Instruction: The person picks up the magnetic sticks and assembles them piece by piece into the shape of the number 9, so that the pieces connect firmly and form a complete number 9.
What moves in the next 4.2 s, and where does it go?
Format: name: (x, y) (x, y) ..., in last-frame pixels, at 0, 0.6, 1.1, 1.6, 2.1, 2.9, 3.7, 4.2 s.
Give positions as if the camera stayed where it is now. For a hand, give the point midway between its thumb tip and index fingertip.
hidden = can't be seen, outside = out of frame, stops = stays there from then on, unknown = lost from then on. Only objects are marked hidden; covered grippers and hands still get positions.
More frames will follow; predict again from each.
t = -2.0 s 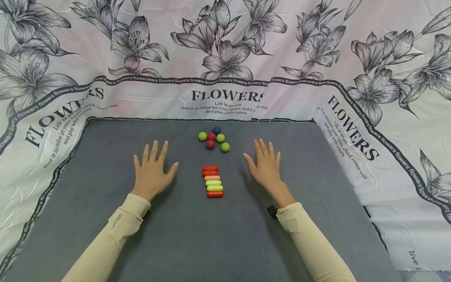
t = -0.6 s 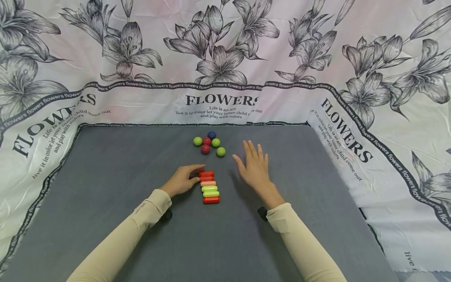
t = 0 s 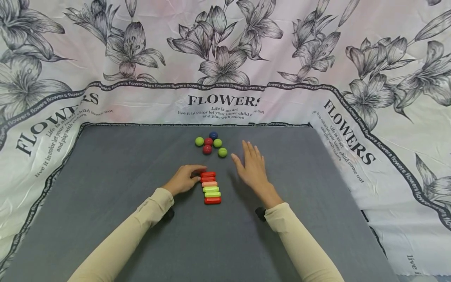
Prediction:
right hand: (242, 147) (240, 143) (233, 145) (229, 147) (228, 149) stops

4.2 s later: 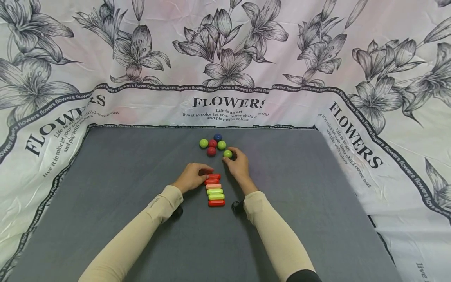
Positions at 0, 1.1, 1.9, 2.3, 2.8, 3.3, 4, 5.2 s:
red magnetic stick: (214, 177) (211, 174) (210, 166) (210, 166) (212, 166) (215, 168) stops
green magnetic ball: (228, 154) (230, 158) (222, 162) (221, 163) (224, 165) (227, 168) stops
left hand: (215, 173) (215, 171) (212, 164) (213, 164) (214, 164) (217, 163) (218, 163) (206, 143)
right hand: (229, 153) (232, 156) (224, 161) (223, 163) (224, 164) stops

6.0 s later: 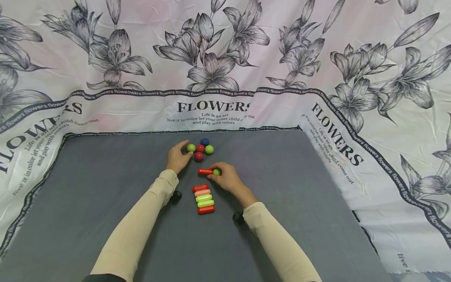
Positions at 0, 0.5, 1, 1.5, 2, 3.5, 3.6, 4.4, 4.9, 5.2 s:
green magnetic ball: (191, 148) (191, 148) (190, 149) (189, 151) (182, 163) (188, 173) stops
left hand: (195, 146) (195, 145) (195, 146) (193, 149) (187, 161) (194, 170) stops
right hand: (212, 172) (212, 172) (212, 172) (212, 171) (211, 171) (207, 172) (207, 172) (205, 173) stops

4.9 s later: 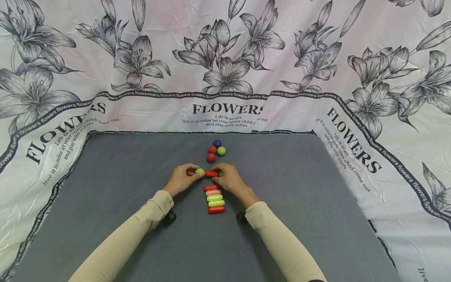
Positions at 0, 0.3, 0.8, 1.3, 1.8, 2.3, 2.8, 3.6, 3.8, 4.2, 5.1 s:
left hand: (206, 171) (206, 171) (205, 171) (201, 167) (212, 179) (215, 184) (214, 185) (214, 185) (214, 185) (214, 185) (208, 184)

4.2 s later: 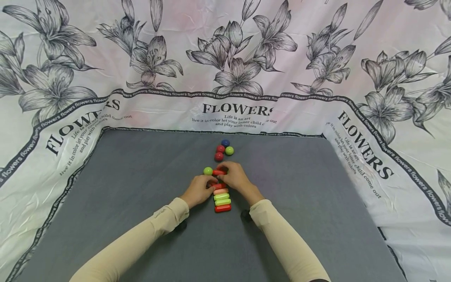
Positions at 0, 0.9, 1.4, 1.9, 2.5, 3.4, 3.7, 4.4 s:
red magnetic stick: (218, 186) (214, 184) (209, 185) (205, 185) (203, 185) stops
left hand: (221, 184) (216, 182) (210, 182) (206, 183) stops

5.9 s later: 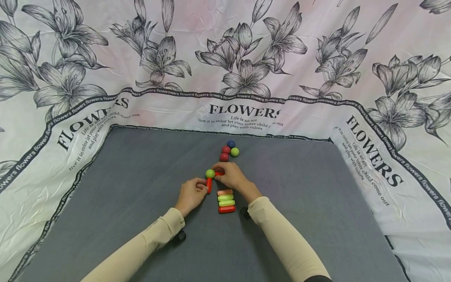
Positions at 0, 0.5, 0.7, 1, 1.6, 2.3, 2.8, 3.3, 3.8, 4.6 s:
right hand: (217, 173) (217, 170) (221, 158) (224, 155) (225, 157) (224, 160) (224, 160) (224, 161) (224, 160) (223, 164)

